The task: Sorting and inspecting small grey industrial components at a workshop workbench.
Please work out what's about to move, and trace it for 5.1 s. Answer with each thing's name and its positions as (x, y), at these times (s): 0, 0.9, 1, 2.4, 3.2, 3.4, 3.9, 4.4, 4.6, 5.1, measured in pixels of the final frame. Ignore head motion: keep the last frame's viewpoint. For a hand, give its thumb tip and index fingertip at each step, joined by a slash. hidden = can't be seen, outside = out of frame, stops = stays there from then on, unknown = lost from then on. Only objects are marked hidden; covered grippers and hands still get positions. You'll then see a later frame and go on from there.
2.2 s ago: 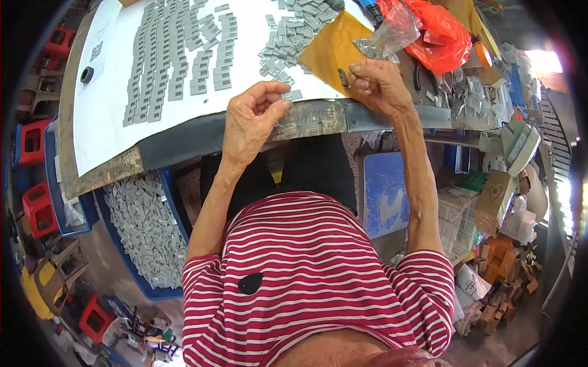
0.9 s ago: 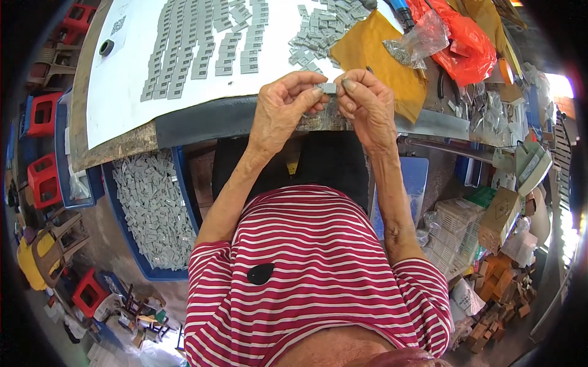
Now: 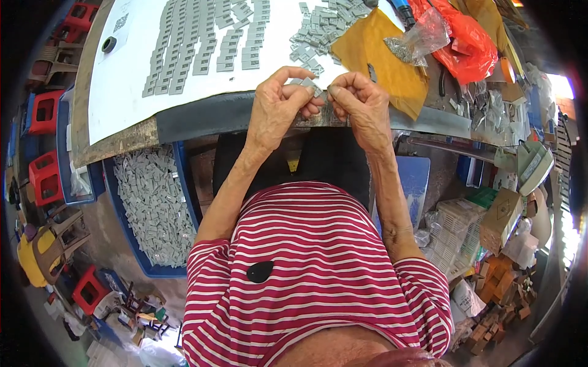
small grey rectangular component: (311, 87) (317, 97) (316, 97) outside outside outside outside stops
left hand: (309, 86)/(314, 79) (310, 91)/(312, 93) (310, 91)/(311, 93) outside outside outside outside (253, 11)/(261, 5) (278, 66)/(285, 55) (307, 84)/(302, 70)
right hand: (334, 88)/(332, 89) (324, 97)/(323, 96) (324, 97)/(322, 95) (362, 85)/(354, 85) (360, 115)/(353, 112) (362, 115)/(354, 112) (380, 91)/(372, 87) (378, 67)/(376, 64) (371, 69)/(375, 67) (373, 67)/(377, 67)

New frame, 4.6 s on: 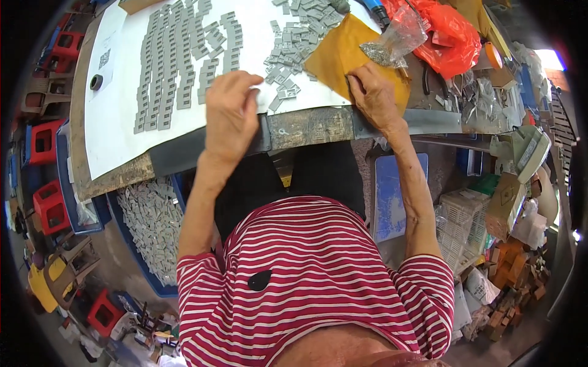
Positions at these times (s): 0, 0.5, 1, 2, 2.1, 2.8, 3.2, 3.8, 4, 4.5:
small grey rectangular component: (275, 105) hidden hidden (291, 100) (292, 100) (290, 104) (289, 103) (301, 105) (304, 108) (304, 109)
tiny metal clip: hidden hidden hidden (359, 76) (359, 76) (331, 87) (316, 96) (312, 103) hidden hidden
left hand: (254, 93)/(259, 82) (287, 104)/(279, 92) (288, 103)/(288, 91) (292, 104)/(292, 95) (293, 104)/(292, 95) (290, 108)/(292, 98) (289, 107)/(292, 95) (293, 108)/(296, 101) (298, 111)/(301, 104) (298, 112)/(300, 103)
right hand: (349, 79)/(353, 76) (352, 76)/(356, 75) (351, 77)/(353, 76) (364, 73)/(364, 82) (363, 74)/(363, 82) (338, 84)/(334, 86) (321, 93)/(316, 93) (320, 100)/(318, 97) (319, 101)/(318, 98) (316, 107)/(316, 103)

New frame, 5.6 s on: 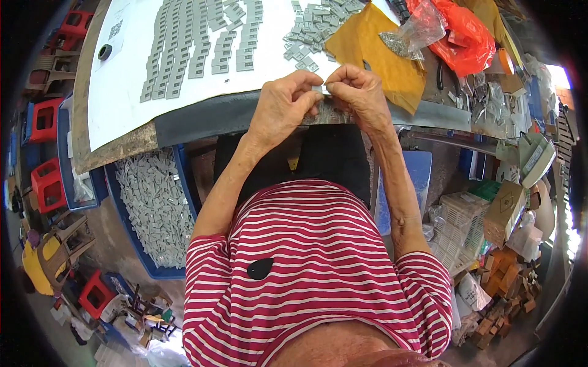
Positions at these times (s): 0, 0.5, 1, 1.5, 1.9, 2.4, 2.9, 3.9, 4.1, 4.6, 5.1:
small grey rectangular component: (320, 90) (312, 68) outside outside hidden hidden hidden hidden hidden hidden hidden
small grey rectangular component: hidden hidden (293, 79) (293, 79) (293, 79) (293, 79) (294, 77) (296, 79) (294, 75) (309, 78) (311, 88)
tiny metal clip: hidden hidden hidden hidden hidden hidden hidden hidden hidden (375, 66) (363, 68)
left hand: (318, 94)/(320, 87) (303, 69)/(304, 58) outside outside outside (270, 52)/(274, 43) (294, 86)/(291, 74) (295, 83)/(294, 78) (294, 80)/(294, 73) (306, 82)/(307, 72) (305, 92)/(310, 83)
right hand: (330, 86)/(330, 87) (332, 66)/(325, 66) (363, 90)/(355, 88) (370, 99)/(362, 95) (379, 65)/(374, 65) (367, 66)/(369, 64) (368, 66)/(372, 65) (369, 66)/(371, 64) (371, 66)/(375, 65) (381, 65)/(378, 70) (363, 69)/(362, 75)

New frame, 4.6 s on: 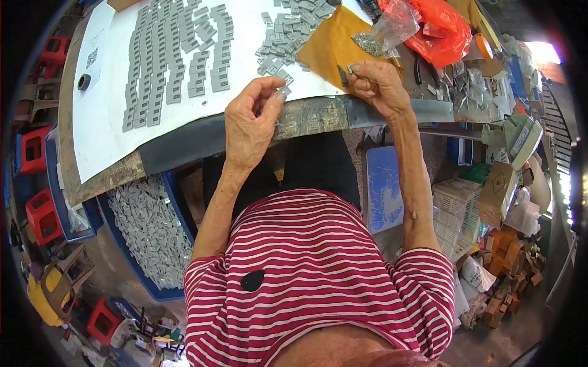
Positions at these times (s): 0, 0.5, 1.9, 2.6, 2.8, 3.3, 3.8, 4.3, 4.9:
small grey rectangular component: (283, 92) (286, 101) (298, 112) (302, 118) (304, 120) (304, 120) (300, 111) (244, 47) (219, 2)
tiny metal clip: (350, 69) (338, 72) (329, 93) (308, 115) hidden hidden hidden hidden hidden
left hand: (281, 96)/(282, 85) (282, 105)/(286, 95) (294, 114)/(297, 106) (295, 118)/(301, 111) (296, 119)/(303, 113) (296, 120)/(304, 113) (299, 117)/(300, 104) (248, 49)/(245, 41) (216, 4)/(214, 2)
right hand: (356, 67)/(353, 73) (338, 73)/(338, 79) (336, 93)/(331, 89) (316, 115)/(312, 108) (315, 118)/(313, 108) (310, 117)/(310, 111) (311, 107)/(312, 105) (319, 85)/(313, 82) (345, 100)/(338, 98)

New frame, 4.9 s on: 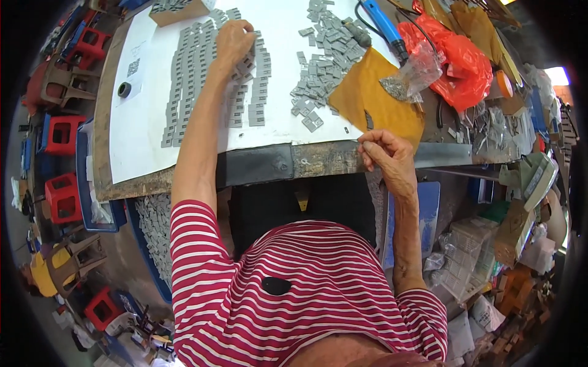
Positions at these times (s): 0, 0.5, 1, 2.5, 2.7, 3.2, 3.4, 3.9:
small grey rectangular component: (310, 125) (310, 125) (310, 125) (322, 130) (324, 136) (327, 148) (327, 153) (328, 157)
tiny metal clip: (346, 129) (346, 129) hidden (352, 125) (350, 127) (351, 140) (352, 141) (349, 146)
left hand: (251, 35)/(250, 32) (243, 36)/(242, 29) (289, 112)/(291, 105) (313, 134)/(315, 129) (315, 138)/(317, 133) (318, 149)/(322, 144) (318, 153)/(322, 147) (319, 156)/(325, 151)
right hand: (366, 144)/(361, 141) (361, 126)/(360, 122) (349, 129)/(351, 126) (359, 122)/(354, 127) (356, 124)/(351, 128) (356, 135)/(356, 136) (357, 140)/(356, 138) (355, 144)/(353, 139)

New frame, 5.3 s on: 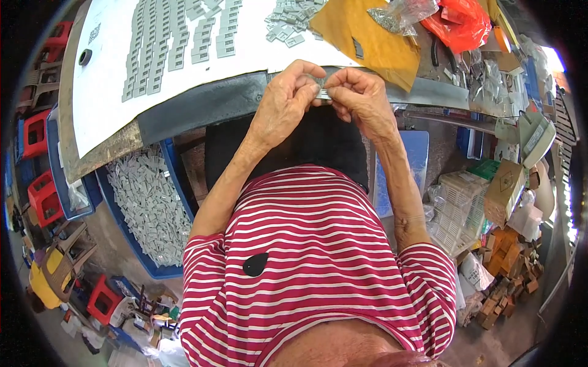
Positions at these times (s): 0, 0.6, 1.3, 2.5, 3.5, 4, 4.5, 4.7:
small grey rectangular component: (322, 93) (320, 84) (192, 75) hidden hidden hidden hidden hidden
left hand: (315, 87)/(321, 78) (316, 90)/(316, 76) (191, 80)/(186, 72) (172, 76)/(173, 71) (234, 68)/(239, 58) (240, 70)/(245, 62) (272, 44)/(274, 32) (275, 42)/(276, 29)
right hand: (329, 91)/(326, 89) (332, 80)/(329, 79) (329, 77)/(320, 77) (349, 79)/(341, 77) (355, 39)/(358, 38) (356, 35)/(360, 36) (358, 37)/(361, 35) (362, 39)/(363, 34)

